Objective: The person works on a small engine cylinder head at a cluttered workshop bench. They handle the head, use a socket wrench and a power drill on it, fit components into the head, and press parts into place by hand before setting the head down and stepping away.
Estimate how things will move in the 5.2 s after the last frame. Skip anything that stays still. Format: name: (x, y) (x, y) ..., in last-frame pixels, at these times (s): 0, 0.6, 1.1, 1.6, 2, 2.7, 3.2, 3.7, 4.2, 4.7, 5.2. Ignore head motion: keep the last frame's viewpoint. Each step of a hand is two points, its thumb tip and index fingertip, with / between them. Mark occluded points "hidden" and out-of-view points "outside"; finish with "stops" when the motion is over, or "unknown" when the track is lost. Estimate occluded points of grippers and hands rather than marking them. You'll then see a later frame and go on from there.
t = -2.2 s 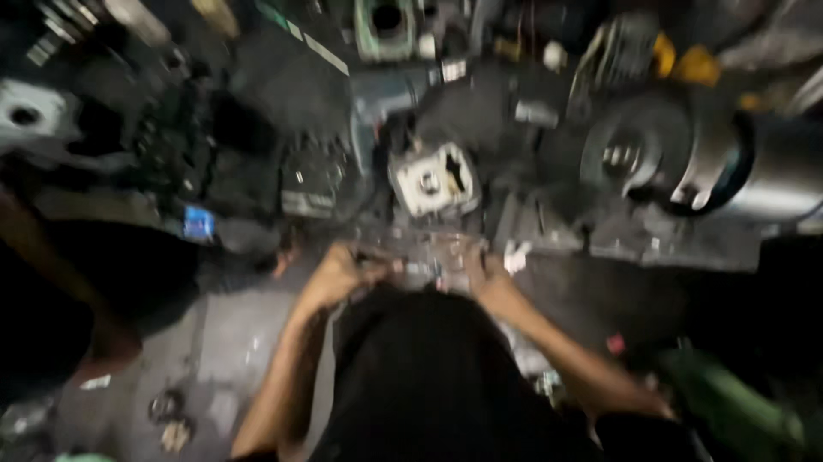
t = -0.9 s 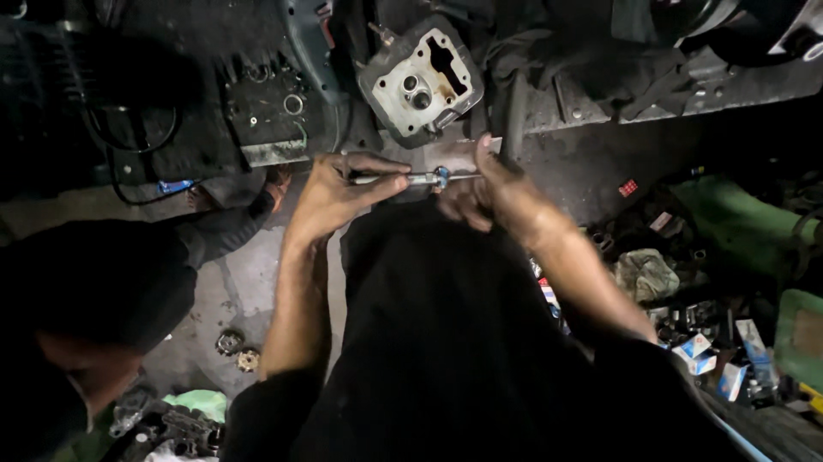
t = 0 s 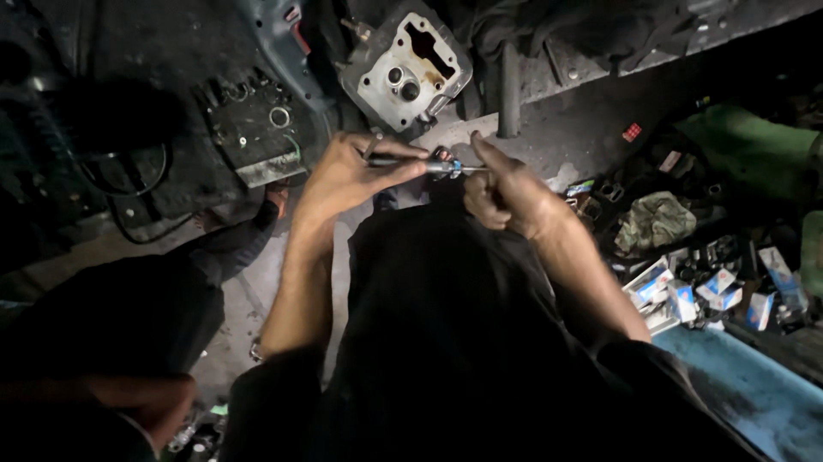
aluminium engine cylinder head: (409, 72) (409, 72) (409, 72) (409, 72) (433, 73) (429, 73) (424, 71) (423, 65) stops
T-handle socket tool with blue collar: (435, 167) (495, 175) (576, 109) (534, 102) (514, 134) (452, 125) (439, 98) (441, 105) (424, 90) (444, 110) (441, 107)
left hand: (422, 173)/(422, 153) (464, 163)/(473, 158) (532, 216)/(549, 176) (392, 144)/(413, 31) (393, 114)/(398, 29) (405, 43)/outside (394, 30)/(392, 18) (391, 37)/(392, 18) stops
right hand: (481, 133)/(467, 190) (559, 135)/(514, 159) (588, 143)/(552, 102) (538, 133)/(528, 109) (507, 147)/(507, 120) (467, 153)/(443, 104) (446, 115)/(424, 79) (447, 134)/(432, 107) (449, 75)/(454, 55) (447, 131)/(440, 98) (444, 85)/(429, 98)

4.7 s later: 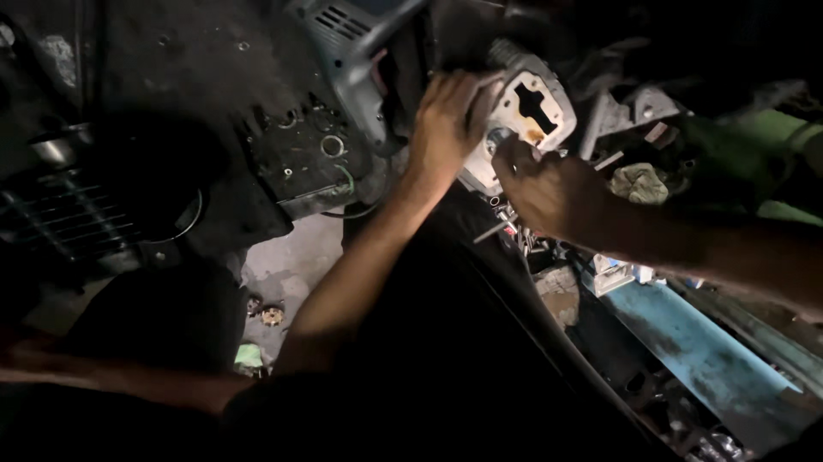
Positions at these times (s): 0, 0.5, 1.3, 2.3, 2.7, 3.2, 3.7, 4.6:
right hand: (523, 185)/(523, 153) (536, 148)/(510, 150) (532, 191)/(522, 139) (557, 183)/(552, 165) (519, 208)/(519, 144) (535, 161)/(515, 148) (527, 198)/(531, 145) (595, 201)/(564, 194)

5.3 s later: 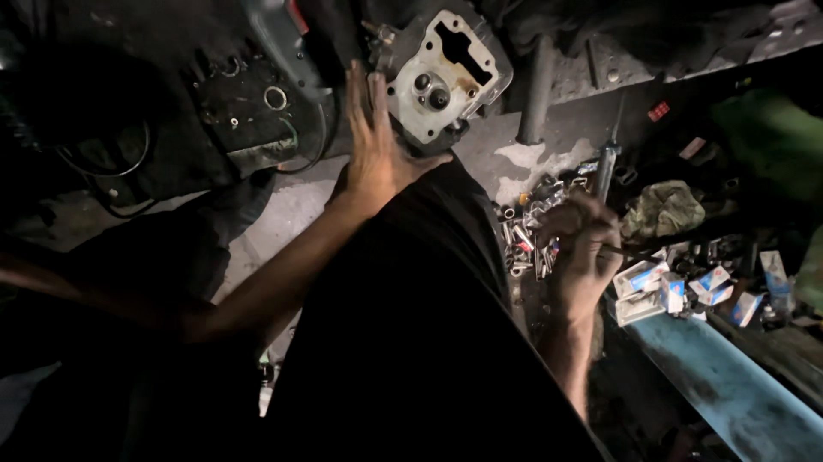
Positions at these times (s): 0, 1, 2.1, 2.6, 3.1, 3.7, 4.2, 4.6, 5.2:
aluminium engine cylinder head: (441, 77) (458, 118) (467, 190) (431, 109) (442, 60) (450, 61) (446, 60) (444, 54) (450, 63)
T-handle socket tool with blue collar: (606, 173) (646, 93) (670, 146) (553, 66) (537, 52) (459, 115) (452, 97) (468, 115) (442, 97)
left hand: (454, 160)/(378, 75) (432, 210)/(344, 133) (451, 300)/(373, 268) (440, 193)/(384, 142) (446, 140)/(415, 84) outside (403, 8)/outside (405, 12)/(405, 2) (407, 13)/(409, 4)
right hand: (606, 219)/(582, 193) (593, 139)/(595, 115) (577, 198)/(650, 172) (533, 115)/(540, 86) (524, 89)/(526, 65) (468, 138)/(459, 106) (473, 117)/(448, 75) (488, 152)/(455, 114) (479, 112)/(504, 53)

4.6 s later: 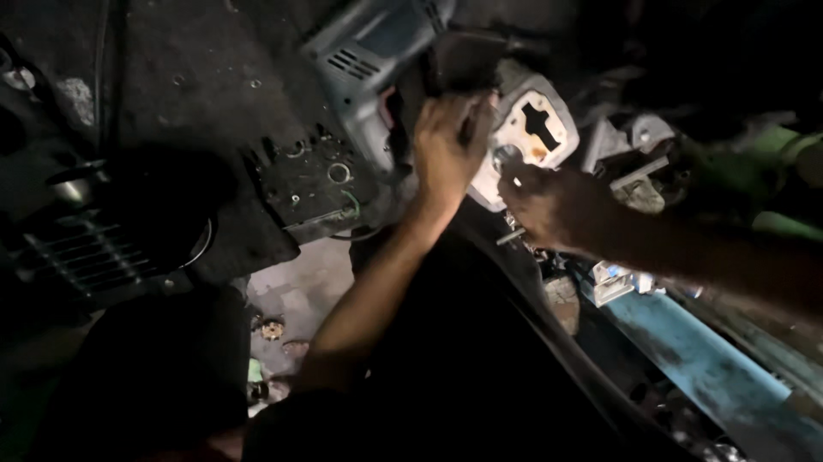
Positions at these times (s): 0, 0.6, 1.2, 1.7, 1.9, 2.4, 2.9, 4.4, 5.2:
T-handle socket tool with blue collar: (527, 180) (537, 190) (530, 185) (535, 186) (536, 188) (522, 179) (537, 181) (532, 184) (563, 280)
left hand: (489, 104)/(487, 93) (488, 103)/(490, 94) (489, 105)/(491, 95) (489, 104)/(491, 94) (489, 103)/(489, 96) (489, 108)/(489, 96) (492, 110)/(492, 97) (491, 106)/(488, 101) (561, 302)/(566, 280)
right hand: (547, 213)/(516, 180) (583, 212)/(596, 154) (523, 212)/(516, 162) (590, 174)/(554, 155) (570, 193)/(568, 162) (524, 208)/(516, 155) (536, 194)/(526, 175) (572, 188)/(523, 180) (599, 313)/(583, 266)

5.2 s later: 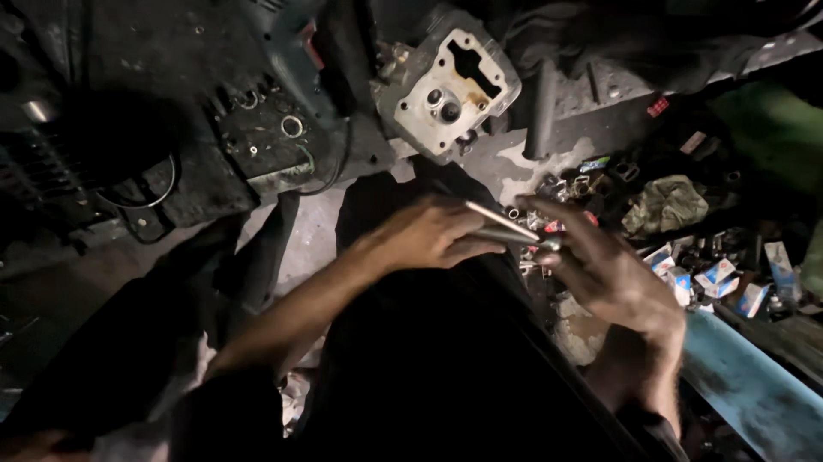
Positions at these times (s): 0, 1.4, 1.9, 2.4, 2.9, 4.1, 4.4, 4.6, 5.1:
dark cloth rag: (592, 36) (626, 49) (679, 152) (473, 79) (546, 143) (475, 112) (453, 110) (558, 154) (571, 17)
left hand: (498, 256)/(503, 231) outside (412, 162)/(379, 77) (423, 154)/(389, 84) (422, 151)/(392, 83) (422, 151)/(390, 82) (407, 155)/(388, 82) (409, 158)/(388, 85) (415, 150)/(391, 79)
right hand: (544, 272)/(529, 222) (556, 86)/(572, 40) (629, 158)/(675, 138) (489, 116)/(469, 91) (532, 164)/(522, 119) (494, 155)/(488, 128) (455, 129)/(445, 100) (650, 105)/(617, 135) (547, 94)/(553, 63)

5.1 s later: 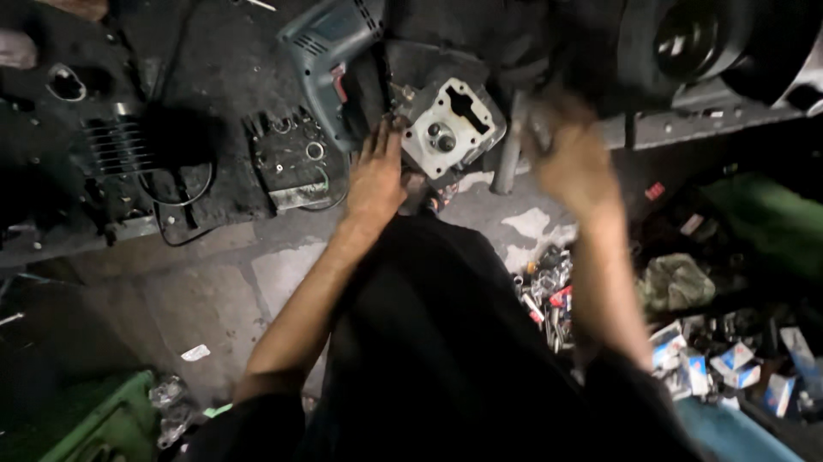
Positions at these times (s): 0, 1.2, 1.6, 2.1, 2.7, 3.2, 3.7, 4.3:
aluminium engine cylinder head: (449, 127) (438, 124) stops
dark cloth rag: (534, 64) (520, 54) stops
small engine valve: hidden hidden hidden hidden hidden (399, 167) (496, 120) (447, 127)
small engine valve: hidden hidden hidden hidden hidden (392, 177) (442, 231) (439, 189)
left hand: (415, 182)/(398, 119) (460, 183)/(415, 141) (390, 253)/(388, 238) outside outside (390, 181)/(403, 176) (438, 212)/(441, 231) (442, 193)/(442, 197)
right hand: (524, 131)/(530, 110) (467, 55)/(469, 47) (494, 45)/(488, 29) (489, 22)/(487, 12) (416, 83)/(409, 79) (415, 171)/(397, 134) (489, 124)/(500, 118) (449, 128)/(456, 125)

